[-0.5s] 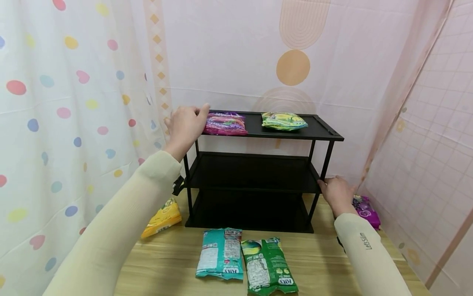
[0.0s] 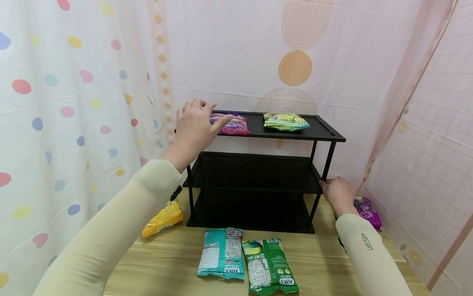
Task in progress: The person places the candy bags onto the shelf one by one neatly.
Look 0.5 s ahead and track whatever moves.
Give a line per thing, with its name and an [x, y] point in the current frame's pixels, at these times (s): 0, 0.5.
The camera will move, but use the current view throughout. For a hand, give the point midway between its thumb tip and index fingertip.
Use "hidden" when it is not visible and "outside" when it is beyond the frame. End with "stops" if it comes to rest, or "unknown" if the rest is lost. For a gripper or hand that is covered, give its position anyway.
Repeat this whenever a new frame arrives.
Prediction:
left hand: [214, 112] [226, 124]

